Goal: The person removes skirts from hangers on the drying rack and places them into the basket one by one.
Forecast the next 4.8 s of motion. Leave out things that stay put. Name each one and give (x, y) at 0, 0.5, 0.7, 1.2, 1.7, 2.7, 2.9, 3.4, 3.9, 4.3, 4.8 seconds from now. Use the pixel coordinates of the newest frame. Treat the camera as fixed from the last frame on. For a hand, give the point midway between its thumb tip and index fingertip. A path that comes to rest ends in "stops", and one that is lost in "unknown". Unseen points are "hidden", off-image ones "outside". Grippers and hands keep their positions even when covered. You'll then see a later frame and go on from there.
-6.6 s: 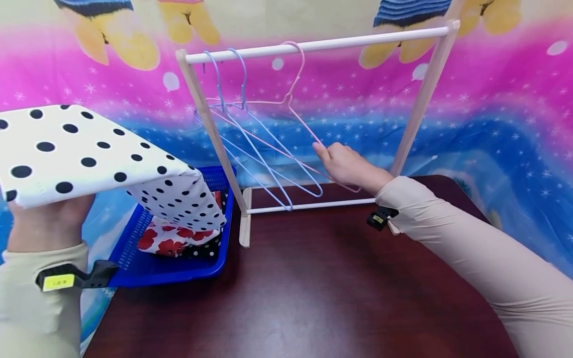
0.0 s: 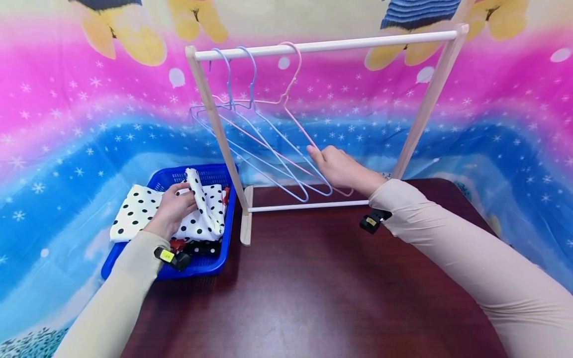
pink wire hanger: (282, 129) (281, 128) (281, 128) (280, 129) (279, 129) (272, 131) (270, 131) (264, 132) (261, 132) (257, 131) (255, 132)
left hand: (196, 190) (203, 195) (201, 198) (202, 204) (206, 210) (208, 220) stops
right hand: (319, 160) (318, 158) (318, 158) (316, 158) (315, 159) (307, 160) (305, 160) (298, 162) (293, 163) (289, 163) (285, 167)

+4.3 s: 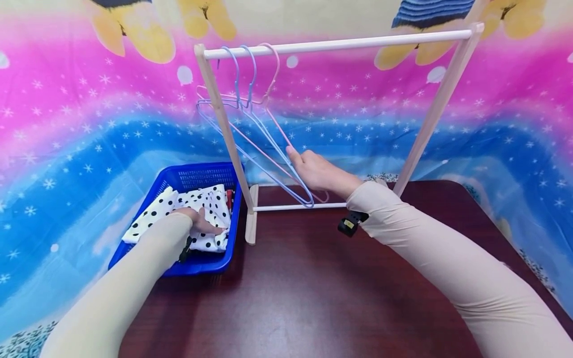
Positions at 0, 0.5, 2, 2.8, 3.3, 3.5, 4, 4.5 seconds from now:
pink wire hanger: (265, 130) (263, 131) (263, 134) (263, 134) (269, 136) (269, 137) (271, 138) (274, 139)
right hand: (297, 163) (293, 166) (290, 170) (289, 173) stops

